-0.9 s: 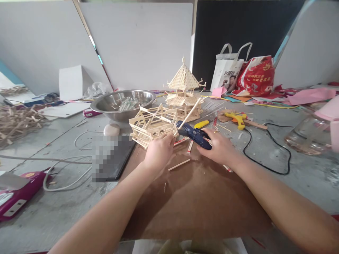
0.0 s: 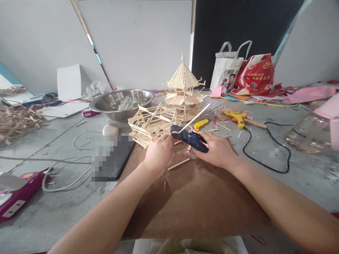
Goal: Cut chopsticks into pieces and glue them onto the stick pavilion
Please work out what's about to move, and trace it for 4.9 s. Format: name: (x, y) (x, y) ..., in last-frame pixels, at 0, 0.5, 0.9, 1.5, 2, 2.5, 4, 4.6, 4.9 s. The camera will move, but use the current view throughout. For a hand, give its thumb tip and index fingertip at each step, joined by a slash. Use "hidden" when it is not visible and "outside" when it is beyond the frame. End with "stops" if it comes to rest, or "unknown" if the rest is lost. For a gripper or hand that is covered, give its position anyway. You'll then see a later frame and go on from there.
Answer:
blue pipe cutter: (189, 138) (190, 138) (192, 138) (192, 140) (191, 140) (192, 141) (207, 131) (216, 129) (215, 128)
wooden chopstick: (188, 125) (188, 125) (189, 127) (188, 130) (187, 132) (187, 132) (184, 151) stops
left hand: (171, 144)/(172, 142) (173, 144)/(173, 144) (176, 146)/(175, 146) (180, 148)/(179, 152) (181, 149)/(179, 154) (180, 150)/(179, 156) (188, 153)/(185, 159) (188, 149)/(187, 153) (187, 150)/(187, 153)
right hand: (195, 150)/(197, 133) (201, 147)/(198, 132) (195, 147)/(200, 136) (198, 140)/(203, 143) (197, 140)/(203, 144) (196, 139)/(202, 147) (208, 131)/(216, 136) (215, 130)/(226, 132) (213, 131)/(214, 125)

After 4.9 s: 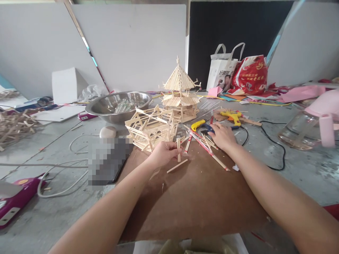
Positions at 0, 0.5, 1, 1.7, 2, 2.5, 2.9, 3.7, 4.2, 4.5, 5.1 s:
short wooden stick: (178, 150) (178, 145) (178, 153) (180, 155) (181, 151) (182, 148) (178, 146) (178, 147) (185, 151) (187, 154) (188, 153)
wooden chopstick: (180, 150) (180, 145) (179, 155) (179, 161) (177, 163) (177, 163) (177, 163) (177, 163) hidden hidden hidden
wooden chopstick piece: hidden hidden hidden hidden hidden hidden hidden (213, 141) (193, 148) (191, 150) (190, 149)
small wooden stick offcut: hidden hidden hidden (205, 131) (202, 132) (195, 142) (211, 128) hidden hidden hidden hidden
left hand: (184, 150)/(184, 154) (177, 151)/(173, 159) (176, 157)/(172, 164) (180, 157)/(177, 163) (183, 154)/(179, 160) (187, 149)/(189, 151) (182, 146)/(182, 152) (182, 147)/(182, 154) (189, 153)/(191, 151) (189, 157)/(191, 158) (190, 158)/(192, 162)
right hand: (210, 132)/(210, 126) (209, 136)/(209, 137) (214, 141)/(213, 143) (209, 135)/(205, 131) (204, 137)/(202, 136) (195, 143)/(194, 142) (211, 132)/(209, 124) (219, 142)/(215, 140) (193, 149)/(192, 149) (192, 152)/(189, 152) (190, 154)/(189, 156)

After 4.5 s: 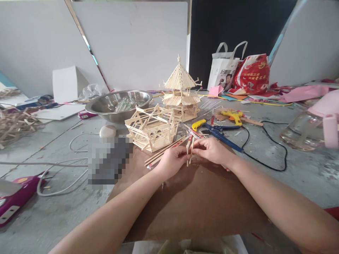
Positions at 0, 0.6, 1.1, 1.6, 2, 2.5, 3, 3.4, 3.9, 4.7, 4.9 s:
short wooden stick: (188, 154) (189, 152) (188, 152) (188, 151) (184, 147) (184, 148) (187, 150) stops
wooden chopstick piece: (191, 150) (191, 149) (191, 149) (190, 149) (184, 145) (185, 147) (188, 149) (200, 144) (196, 137) (190, 149) (190, 149)
left hand: (190, 157)/(191, 158) (190, 158)/(192, 162) (192, 157)/(193, 162) (193, 158)/(195, 160) (189, 149)/(189, 151) (190, 150)/(191, 152) (190, 156)/(191, 161) (194, 155)/(194, 158) (189, 152)/(190, 155) (189, 156)/(191, 159) (189, 156)/(190, 160)
right hand: (192, 152)/(189, 152) (191, 154)/(189, 156) (190, 154)/(190, 157) (188, 153)/(190, 157) (192, 147)/(188, 147) (191, 148)/(187, 148) (190, 151)/(187, 150) (194, 151)/(184, 147) (196, 143)/(192, 142) (191, 152)/(190, 155) (190, 153)/(189, 155)

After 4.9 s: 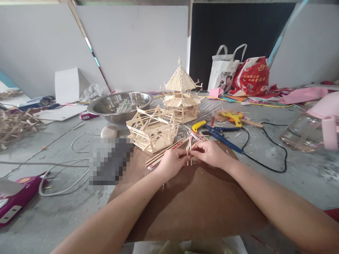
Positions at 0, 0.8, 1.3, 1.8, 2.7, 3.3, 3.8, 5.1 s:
short wooden stick: (188, 153) (189, 153) (190, 153) (190, 153) (190, 153) (184, 147) (181, 146) (181, 143)
wooden chopstick piece: (191, 150) (190, 149) (191, 150) (192, 150) (191, 150) (184, 144) (181, 143) (183, 140)
left hand: (189, 157)/(191, 161) (191, 159)/(194, 162) (191, 161)/(192, 166) (193, 161)/(192, 166) (194, 161)/(196, 163) (192, 150)/(191, 155) (189, 148)/(189, 151) (184, 148)/(183, 156)
right hand: (191, 154)/(190, 156) (191, 157)/(190, 157) (192, 159)/(192, 159) (191, 158)/(191, 159) (188, 157)/(193, 160) (190, 160)/(187, 145) (190, 164)/(186, 147) (221, 139)/(222, 136)

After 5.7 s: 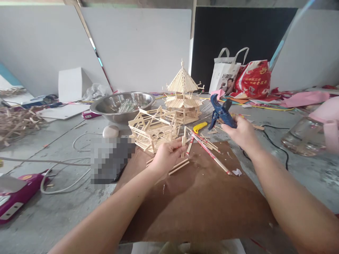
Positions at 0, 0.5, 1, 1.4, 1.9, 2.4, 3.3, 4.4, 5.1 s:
blue pipe cutter: (221, 113) (214, 119) (213, 123) (203, 129) (199, 132) (199, 133) (198, 134) (199, 134) (201, 134)
short wooden stick: (183, 143) (185, 146) (191, 151) (183, 132) hidden hidden hidden (187, 136) (188, 134)
wooden chopstick piece: (185, 140) (187, 143) (193, 148) (186, 127) (188, 129) (189, 131) stops
left hand: (187, 148)/(186, 156) (189, 150)/(190, 157) (194, 154)/(193, 162) (182, 137)/(181, 146) (181, 136)/(181, 137) (181, 140)/(183, 138) (183, 142)/(184, 143) (186, 138)/(186, 141) (189, 136)/(189, 140)
right hand: (223, 125)/(225, 124) (213, 136)/(214, 136) (207, 141)/(199, 140) (205, 141)/(203, 131) (203, 143)/(202, 134) (204, 143)/(203, 137) (201, 141)/(207, 142) stops

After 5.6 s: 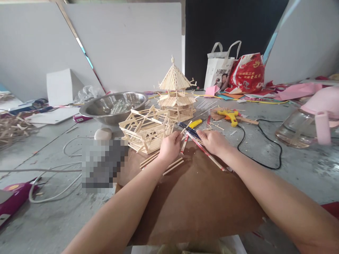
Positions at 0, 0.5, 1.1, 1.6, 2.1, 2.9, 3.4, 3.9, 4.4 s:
blue pipe cutter: (192, 132) (191, 132) (191, 132) (198, 129) (202, 131) stops
short wooden stick: (181, 133) (181, 133) (181, 133) (179, 137) (180, 139) (179, 157) (181, 159) hidden hidden
wooden chopstick: (173, 164) (173, 164) (173, 164) (173, 164) (173, 164) (178, 161) (181, 162) hidden hidden
wooden chopstick piece: (184, 131) (183, 131) (182, 133) (180, 137) (181, 139) (179, 159) (181, 160) hidden hidden
short wooden stick: (173, 168) (173, 168) (173, 168) (173, 168) (173, 168) (178, 165) (180, 163) hidden hidden
left hand: (181, 135)/(182, 139) (181, 136)/(182, 141) (181, 137)/(182, 143) (182, 135)/(183, 139) (185, 136)/(185, 138) (175, 162)/(172, 168) (169, 169)/(177, 162) unknown
right hand: (198, 131)/(201, 141) (197, 131)/(200, 138) (196, 130)/(201, 140) (201, 129)/(209, 134) (201, 132)/(211, 133) (201, 135)/(206, 133) (202, 136)/(206, 134) stops

